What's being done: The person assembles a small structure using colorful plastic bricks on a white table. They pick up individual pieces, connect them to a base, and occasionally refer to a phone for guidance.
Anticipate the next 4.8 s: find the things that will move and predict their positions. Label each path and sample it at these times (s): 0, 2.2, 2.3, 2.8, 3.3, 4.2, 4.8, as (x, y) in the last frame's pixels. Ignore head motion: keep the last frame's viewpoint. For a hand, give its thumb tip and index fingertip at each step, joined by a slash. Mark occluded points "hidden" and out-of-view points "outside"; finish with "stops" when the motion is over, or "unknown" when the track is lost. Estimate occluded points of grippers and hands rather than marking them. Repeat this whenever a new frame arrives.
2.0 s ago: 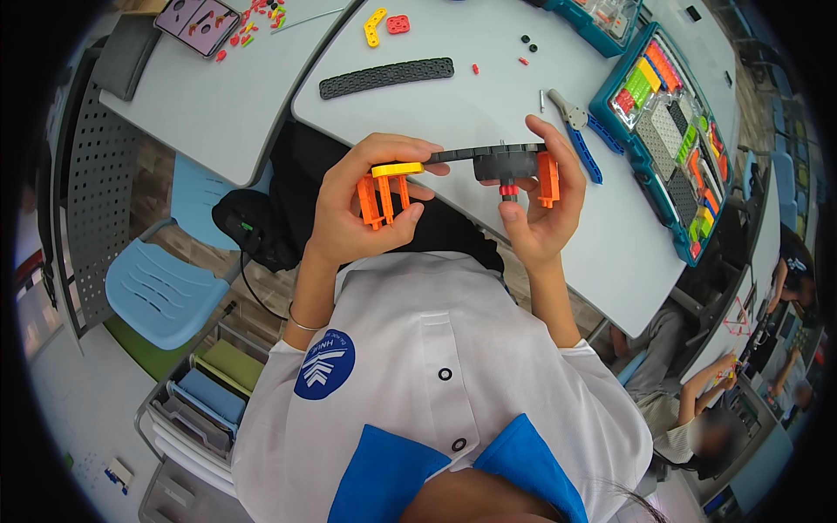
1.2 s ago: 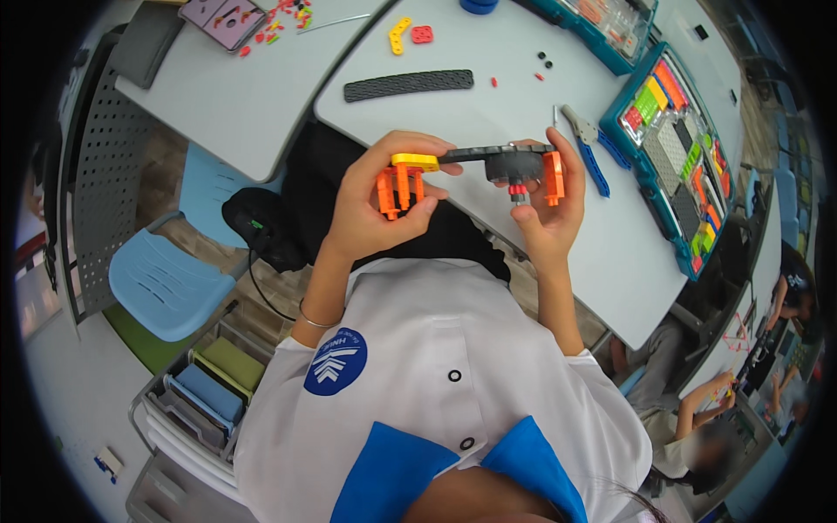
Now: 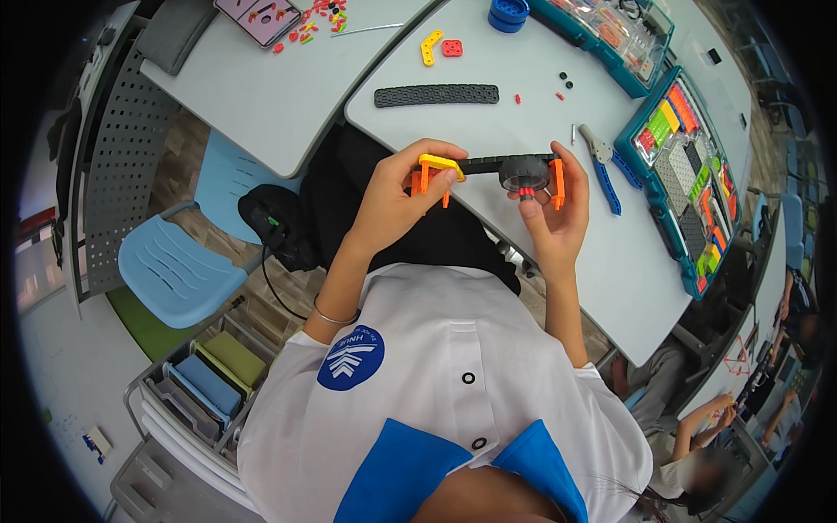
black beam assembly with orange and yellow pieces: (485, 163) (502, 144) (501, 141) (485, 126) (496, 144) stops
gray wheel with black tire and axle: (523, 173) (535, 154) (536, 151) (543, 167) (546, 168) (537, 140) (544, 133)
left hand: (451, 174)/(461, 159) (505, 164)/(511, 136) (505, 157)/(510, 131) (480, 129)/(479, 114) (485, 157)/(477, 147) (506, 149)/(506, 123) (496, 135)/(515, 131)
right hand: (515, 202)/(551, 147) (521, 179)/(562, 133) (526, 171)/(568, 127) (555, 176)/(547, 151) (579, 155)/(531, 137) (530, 157)/(542, 135) (527, 156)/(556, 131)

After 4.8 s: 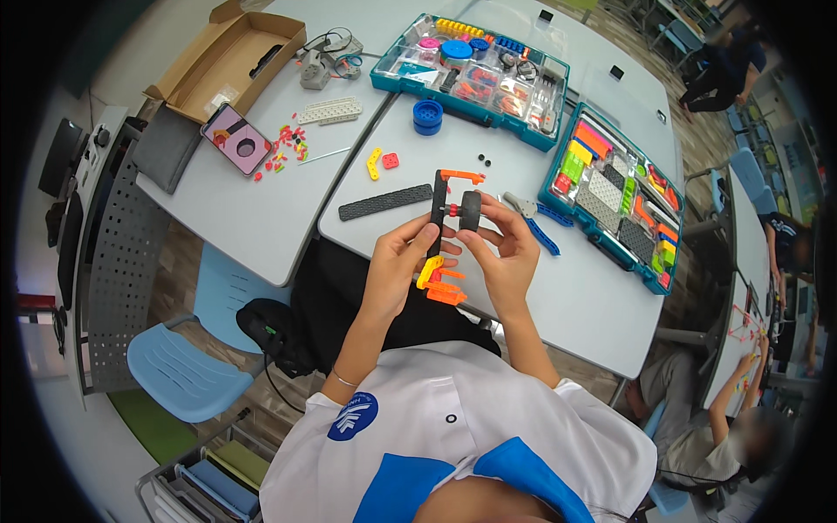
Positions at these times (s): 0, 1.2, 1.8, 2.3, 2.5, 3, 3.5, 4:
black beam assembly with orange and yellow pieces: (435, 229) (435, 229) (419, 245) (425, 256) (429, 263) (421, 244) (431, 242) (450, 235)
gray wheel with black tire and axle: (469, 211) (464, 211) (442, 221) (442, 228) (439, 227) (413, 211) (413, 214) (423, 218)
left hand: (432, 224)/(449, 216) (431, 230)/(439, 208) (447, 238)/(442, 215) (450, 239)/(444, 222) (438, 231)/(444, 222) (405, 212)/(428, 211) (406, 225)/(421, 222) (361, 231)/(365, 224)
right hand: (461, 233)/(478, 206) (451, 234)/(477, 205) (456, 232)/(456, 216) (456, 235)/(458, 219) (463, 230)/(463, 214) (453, 265)/(454, 245) (474, 266)/(476, 250) (493, 252)/(494, 233)

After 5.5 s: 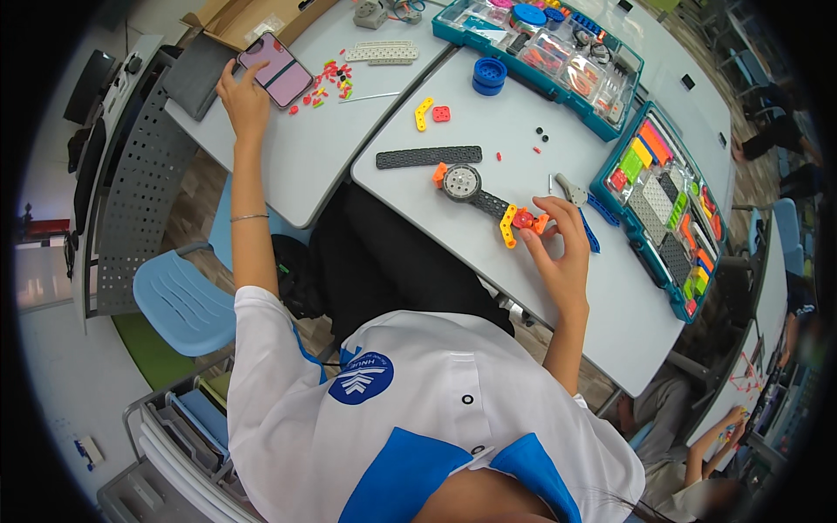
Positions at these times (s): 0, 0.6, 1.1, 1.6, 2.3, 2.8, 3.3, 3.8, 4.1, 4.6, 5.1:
long black perforated plate: (429, 157) (429, 157) (429, 157) (429, 157) (429, 157) (429, 157) (428, 143) (475, 179) (472, 183) (426, 143) (428, 146)
left hand: (249, 87)/(265, 55) (259, 92)/(278, 64) (260, 91)/(278, 64) (276, 91)/(283, 71) (261, 97)/(268, 77) (299, 94)/(301, 74) (393, 156)/(396, 136) (427, 193)/(431, 163) (425, 194)/(428, 164) (392, 149)/(391, 131) (396, 153)/(393, 126)

